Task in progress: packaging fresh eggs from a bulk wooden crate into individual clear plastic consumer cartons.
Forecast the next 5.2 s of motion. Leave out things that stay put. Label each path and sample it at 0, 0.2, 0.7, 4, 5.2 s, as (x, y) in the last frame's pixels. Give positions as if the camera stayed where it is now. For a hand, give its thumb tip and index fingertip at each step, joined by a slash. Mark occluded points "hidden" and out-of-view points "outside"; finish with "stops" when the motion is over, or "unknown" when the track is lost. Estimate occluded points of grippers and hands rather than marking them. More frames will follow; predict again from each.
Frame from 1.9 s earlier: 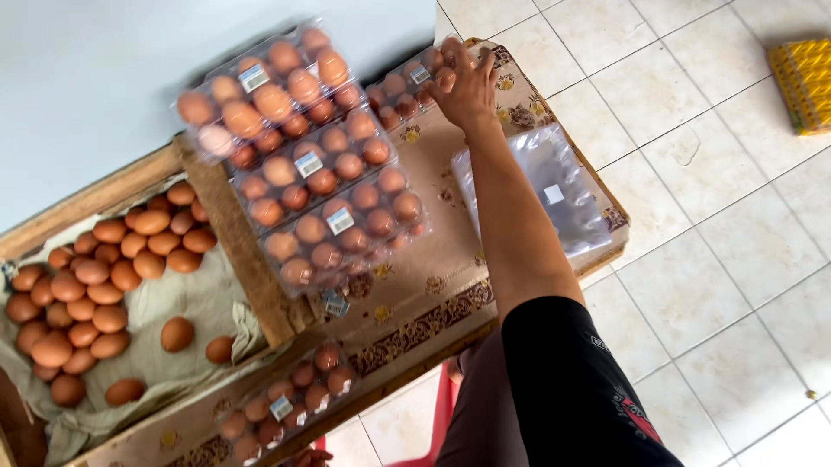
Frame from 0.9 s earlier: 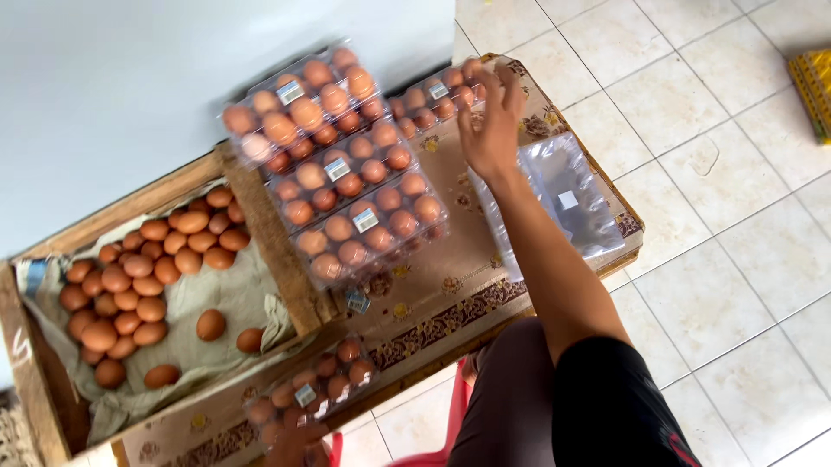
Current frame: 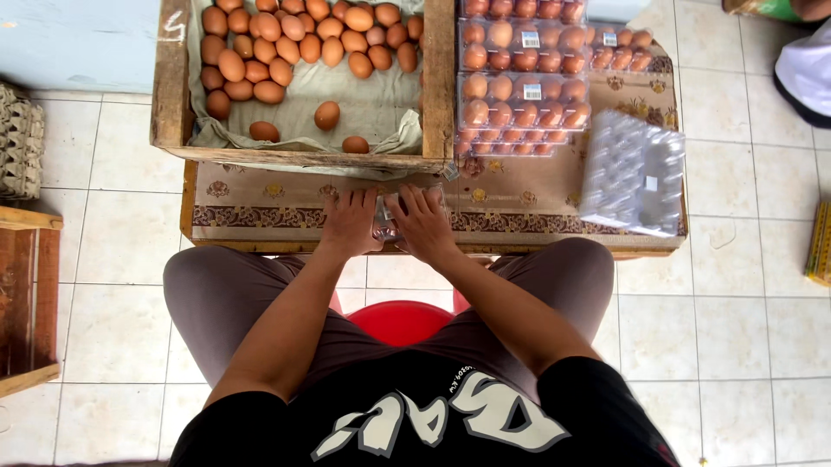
filled clear egg carton: (386, 215) (386, 215) (422, 230) (625, 29) (625, 29)
clear hinged plastic carton: hidden hidden hidden (641, 171) (686, 114)
left hand: (377, 242)/(373, 192) (382, 244)/(371, 196) (418, 261)/(421, 205) (356, 274)/(363, 264) (364, 262)/(378, 241)
right hand: (398, 243)/(391, 199) (401, 241)/(384, 192) (437, 253)/(431, 207) (596, 166)/(610, 167) (616, 168)/(626, 175)

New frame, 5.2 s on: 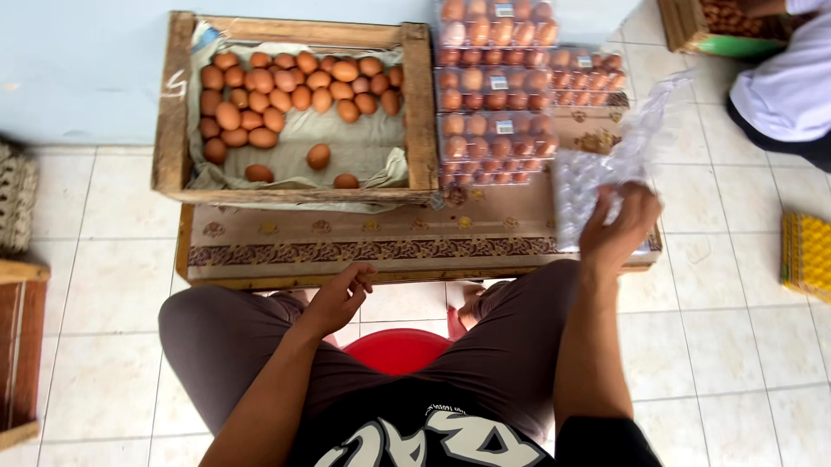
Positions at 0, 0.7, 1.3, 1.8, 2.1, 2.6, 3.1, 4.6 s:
clear hinged plastic carton: (643, 140) (392, 240) (399, 234) (398, 233) (396, 235) (387, 237) (374, 233) (374, 233)
brown egg: (258, 173) (258, 173) (262, 173) (258, 152) (334, 256) (348, 249) hidden (336, 245)
brown egg: (318, 157) (318, 157) (318, 157) (318, 157) (318, 157) (318, 157) (318, 157) (374, 244)
left hand: (360, 291)/(374, 270) (345, 256)/(333, 237) (262, 164)/(256, 159) (271, 170)/(261, 150) (343, 258)/(333, 234) (352, 262)/(353, 239) (342, 252)/(342, 241) (333, 258)/(339, 238)
right hand: (587, 189)/(596, 195) (396, 273)/(393, 271) (393, 275)/(399, 262) (389, 272)/(398, 266) (390, 274)/(394, 266) (383, 276)/(387, 269) (331, 189)/(333, 190) (374, 253)/(366, 230)

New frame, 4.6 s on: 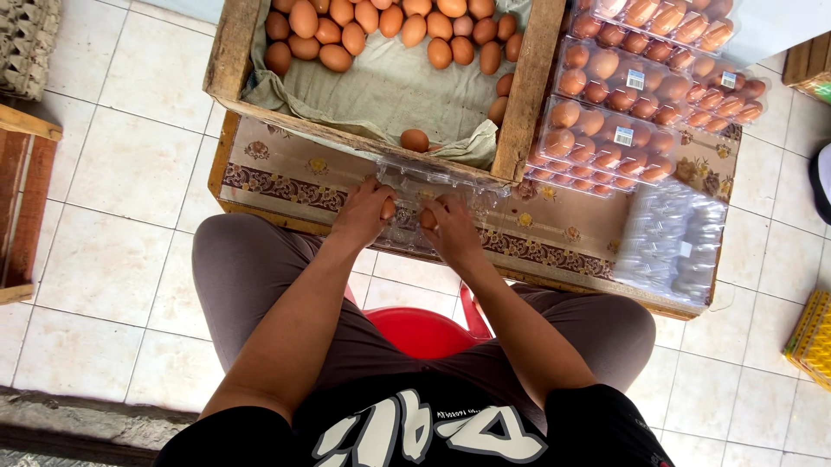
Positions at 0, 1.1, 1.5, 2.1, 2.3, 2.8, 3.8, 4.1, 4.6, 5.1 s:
brown egg: (304, 18) outside (352, 98) (406, 207) stops
brown egg: (414, 140) (414, 140) (414, 140) (436, 108) (487, 174) (452, 214) stops
brown egg: hidden hidden hidden hidden hidden hidden hidden hidden (483, 157) (470, 219)
brown egg: (278, 58) (278, 58) (278, 58) (278, 58) (278, 58) (278, 58) (278, 58) (278, 58) (278, 26) (323, 108)
left hand: (381, 222)/(393, 202) (319, 24)/outside (362, 109)/(353, 79) (406, 221)/(414, 200) (407, 221)/(415, 201) (406, 223)/(412, 199) (374, 179)/(380, 164) (319, 103)/(329, 89) (281, 54)/(277, 28) (335, 117)/(319, 92)
right hand: (425, 229)/(424, 202) (439, 231)/(440, 203) (444, 148)/(440, 134) (426, 122)/(433, 108) (477, 176)/(477, 152) (446, 222)/(454, 202) (471, 100)/(470, 100) (494, 138)/(488, 122) (478, 160)/(481, 138) (470, 223)/(475, 205)

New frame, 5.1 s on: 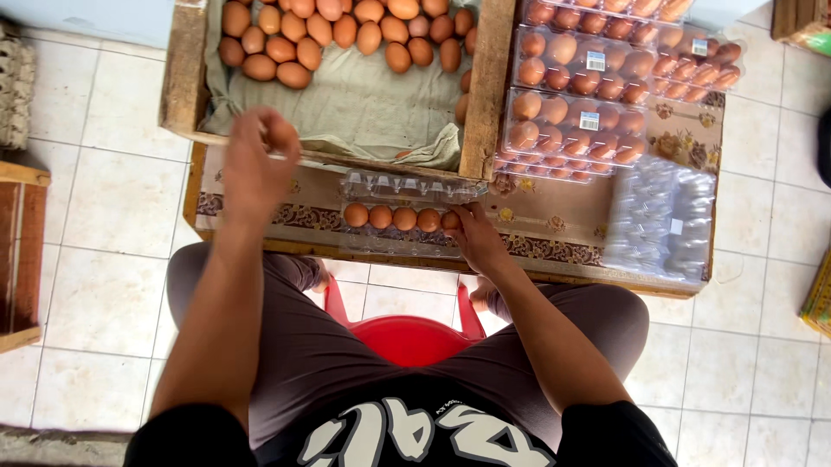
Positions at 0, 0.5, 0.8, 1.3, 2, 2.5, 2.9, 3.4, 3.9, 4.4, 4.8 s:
brown egg: (277, 134) (355, 238) stops
brown egg: (421, 51) (421, 51) (421, 51) (421, 50) (438, 177) (429, 244) stops
brown egg: (397, 57) (397, 57) (397, 57) (397, 57) (397, 57) (397, 57) (353, 81) (358, 147) (382, 243) stops
brown egg: hidden hidden hidden hidden (451, 55) (451, 55) (451, 55) (451, 55) (451, 55) (451, 55) (443, 30)
left hand: (290, 140)/(270, 118) (359, 253)/(355, 232) (360, 252)/(355, 233) (362, 254)/(340, 227) (325, 217)/(330, 205) (314, 135)/(318, 122) (362, 84)/(347, 71) (366, 159)/(358, 135) (382, 256)/(384, 231) stops
right hand: (447, 228)/(451, 208) (448, 238)/(450, 213) (439, 177)/(438, 168) (421, 71)/(414, 32) (430, 179)/(432, 162) (428, 258)/(423, 236) (427, 254)/(426, 234) (433, 243)/(433, 224) (433, 236)/(433, 219) (421, 108)/(421, 88) (440, 60)/(442, 39)

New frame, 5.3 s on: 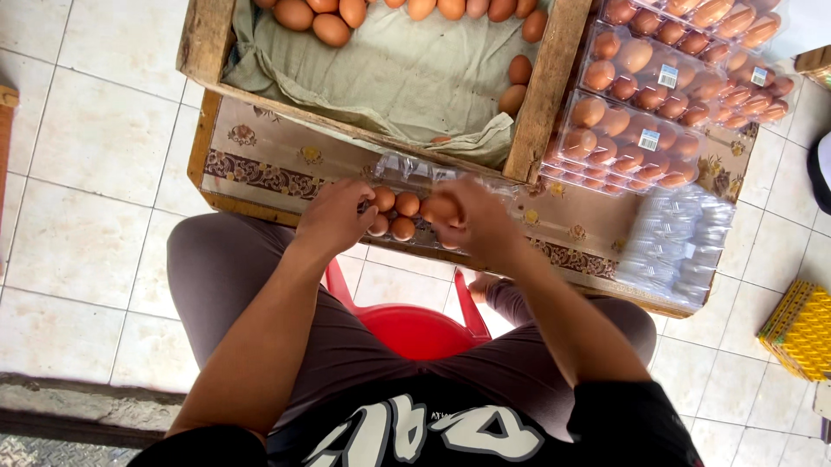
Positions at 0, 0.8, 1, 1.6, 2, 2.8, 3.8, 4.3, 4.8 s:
clear hinged plastic carton: (434, 205) (434, 205) (434, 205) (434, 205) (434, 205) (434, 205) (428, 222) (431, 218) (433, 208)
brown egg: (441, 208) (428, 235) stops
brown egg: (331, 29) (335, 32) (336, 40) (352, 56) (355, 118) hidden (323, 95) stops
brown egg: (519, 69) (519, 69) (519, 69) (522, 65) (504, 131) (475, 241) stops
left hand: (379, 208)/(372, 197) (341, 48)/(331, 10) (343, 59)/(337, 17) (371, 77)/(350, 49) (367, 119)/(374, 111) (354, 87)/(355, 64) (369, 204)/(367, 198) (367, 182)/(371, 204) (364, 183)/(372, 191)
right hand: (439, 216)/(436, 184) (434, 244)/(441, 223) (463, 226)/(466, 207) (491, 70)/(484, 57) (498, 66)/(507, 59) (465, 253)/(480, 237) (504, 227)/(490, 232) (522, 230)/(511, 225) (427, 249)/(428, 231)

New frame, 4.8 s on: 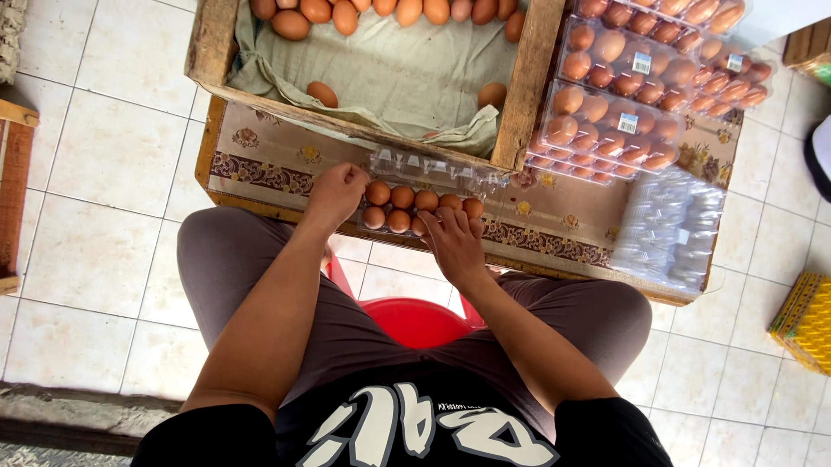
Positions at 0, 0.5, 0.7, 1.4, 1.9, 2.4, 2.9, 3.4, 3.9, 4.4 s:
brown egg: (449, 204) (449, 204) (449, 204) (449, 204) (449, 204) (449, 204) (449, 204) (449, 204) (445, 205) (444, 97)
brown egg: (421, 224) (440, 186) (434, 91) (391, 124) stops
brown egg: hidden (449, 5) (449, 5) (455, 10) outside (415, 226) stops
left hand: (358, 171)/(367, 180) (367, 193)/(360, 193) (364, 191)/(358, 192) (365, 191)/(356, 196) (364, 191)/(354, 198) (366, 191)/(355, 194) (365, 193)/(355, 198) (363, 193)/(358, 194) (366, 199)/(362, 187) (369, 199)/(361, 185)
right hand: (423, 236)/(422, 218) (426, 194)/(440, 168) (424, 111)/(437, 83) (453, 6)/outside (437, 4)/outside (410, 239)/(413, 217) (420, 233)/(430, 221) (472, 224)/(474, 207) (442, 215)/(452, 196) (429, 113)/(442, 86)

